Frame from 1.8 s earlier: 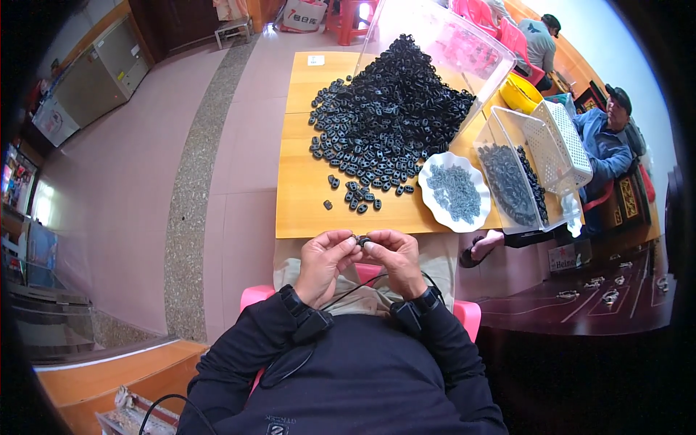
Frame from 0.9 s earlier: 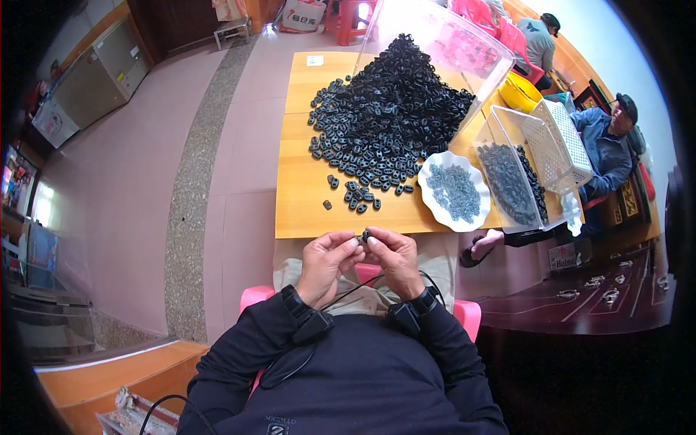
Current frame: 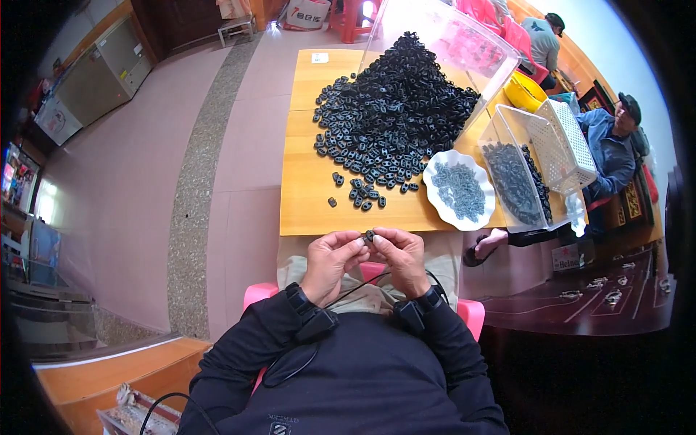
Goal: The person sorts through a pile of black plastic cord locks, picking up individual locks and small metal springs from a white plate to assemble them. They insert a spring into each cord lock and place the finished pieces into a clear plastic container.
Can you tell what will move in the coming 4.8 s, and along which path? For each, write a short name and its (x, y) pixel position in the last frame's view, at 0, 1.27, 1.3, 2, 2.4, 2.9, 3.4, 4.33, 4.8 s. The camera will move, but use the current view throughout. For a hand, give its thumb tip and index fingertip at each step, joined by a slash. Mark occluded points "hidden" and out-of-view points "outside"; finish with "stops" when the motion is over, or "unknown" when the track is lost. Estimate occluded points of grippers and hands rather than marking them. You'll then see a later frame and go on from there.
black plastic cord lock: (369, 235) (371, 239) (372, 239) (373, 240) (374, 247) (376, 252) (428, 222) hidden hidden
left hand: (357, 241)/(359, 235) (366, 245)/(368, 237) (366, 245)/(369, 238) (366, 240)/(370, 237) (366, 247)/(369, 246) (369, 251)/(369, 250) (366, 245)/(369, 247) (353, 236)/(355, 234) (344, 233)/(347, 229)
right hand: (378, 238)/(373, 231) (380, 244)/(374, 238) (380, 244)/(373, 238) (380, 242)/(373, 235) (372, 253)/(374, 243) (373, 256)/(378, 249) (433, 229)/(439, 219) (354, 213)/(353, 207) (345, 217)/(347, 214)

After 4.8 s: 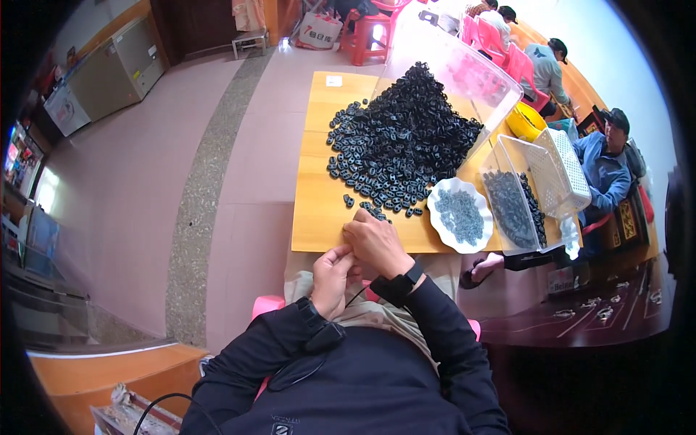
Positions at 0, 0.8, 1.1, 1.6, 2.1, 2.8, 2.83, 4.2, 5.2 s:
black cord lock plunger: (346, 227) (370, 260) (376, 259) (376, 259) (375, 261) (375, 262) (375, 262) (380, 267) (381, 268)
left hand: (352, 252)/(354, 248) (371, 264)/(373, 260) (374, 265)/(376, 263) (373, 264)/(377, 262) (372, 265)/(376, 264) (373, 266)/(375, 264) stops
right hand: (353, 237)/(355, 234) (393, 244)/(396, 245) (454, 226)/(457, 224) (451, 223)/(453, 226) (452, 226)/(454, 225) (454, 222)/(457, 224) (455, 221)/(457, 223) (390, 268)/(386, 263) (388, 270)/(385, 267)

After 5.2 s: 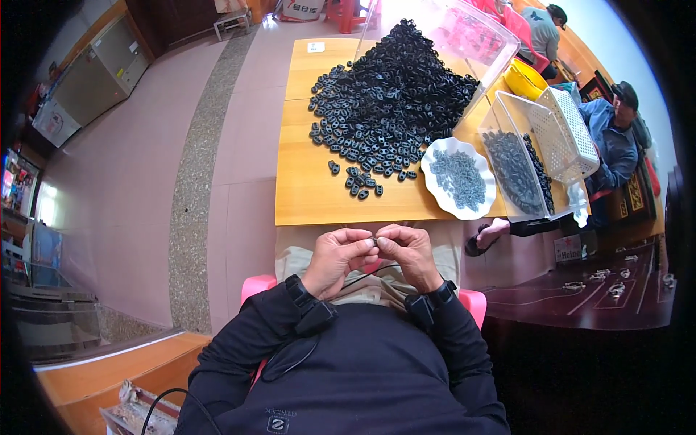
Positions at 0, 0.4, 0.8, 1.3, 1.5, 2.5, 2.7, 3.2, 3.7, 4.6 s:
black cord lock plunger: (373, 239) (374, 244) (374, 236) (369, 230) stops
black cord lock body: (378, 190) (378, 190) (378, 190) (381, 188) (385, 194) (379, 229) (375, 232) (373, 234) (373, 232) (379, 233)
left hand: (369, 241)/(371, 235) (370, 246)/(373, 242) (369, 238)/(371, 232) (362, 233)/(363, 227) (362, 232)/(364, 227) (358, 231)/(360, 224) (363, 231)/(362, 221) (366, 234)/(364, 221) stops
right hand: (382, 241)/(378, 237) (382, 245)/(378, 246) (384, 235)/(379, 230) (383, 195)/(385, 187) (386, 200)/(388, 191) (383, 236)/(377, 222) (380, 239)/(373, 225) (383, 241)/(372, 225) (382, 237)/(370, 222) (383, 235)/(375, 222)

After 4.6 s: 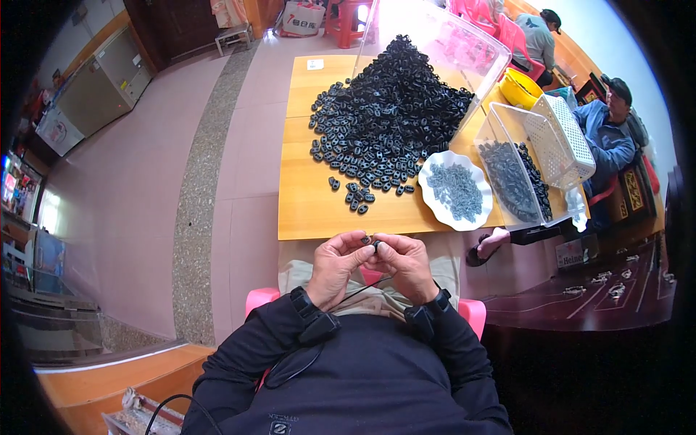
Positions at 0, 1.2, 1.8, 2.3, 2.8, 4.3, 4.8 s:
left hand: (366, 249)/(364, 235) (362, 247)/(364, 240) (363, 249)/(365, 242) (363, 248)/(366, 242) (364, 249)/(366, 244) (364, 251)/(367, 246) (369, 254)/(370, 252)

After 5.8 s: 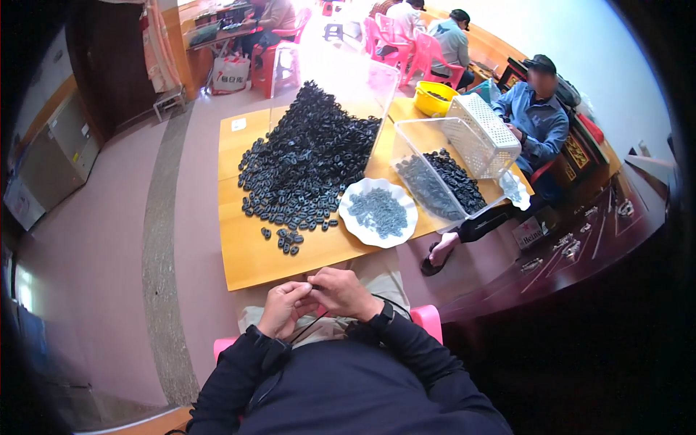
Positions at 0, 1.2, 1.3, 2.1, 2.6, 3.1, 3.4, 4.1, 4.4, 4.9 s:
black cord lock body: (312, 286) (309, 281) (310, 282) (314, 282) (381, 224) (452, 202) (456, 204) hidden hidden hidden
left hand: (306, 286)/(311, 288) (305, 282)/(316, 288) (305, 283)/(316, 289) (308, 284)/(318, 288) (304, 281)/(310, 284) (298, 278)/(301, 277) (297, 274)/(300, 273) (306, 266)/(308, 264) (305, 270)/(306, 267) (295, 268)/(296, 262)
right hand: (315, 291)/(313, 281) (314, 290)/(309, 281) (314, 290)/(310, 281) (320, 288)/(316, 275) (382, 231)/(384, 219) (450, 205)/(456, 196) (455, 207)/(461, 199) (475, 180)/(484, 171) (364, 220)/(362, 216) (311, 248)/(307, 239)

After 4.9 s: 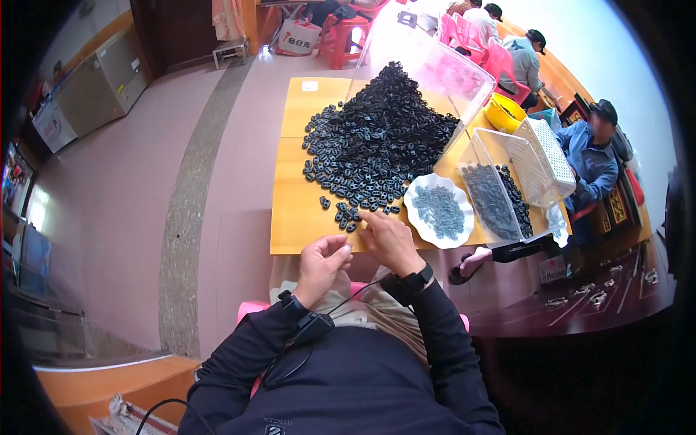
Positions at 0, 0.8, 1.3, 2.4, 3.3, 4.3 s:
black cord lock plunger: (323, 199) (323, 199) (323, 199) (327, 198) (330, 200) (327, 225)
left hand: (346, 246)/(348, 241) (351, 249)/(352, 244) (350, 248)/(352, 244) (348, 245)/(350, 239) (336, 237)/(335, 227) (325, 232)/(330, 224)
right hand: (366, 229)/(364, 219) (358, 230)/(355, 220) (355, 232)/(354, 223) (336, 206)/(340, 205) (337, 202)/(337, 202) (333, 225)/(336, 225)

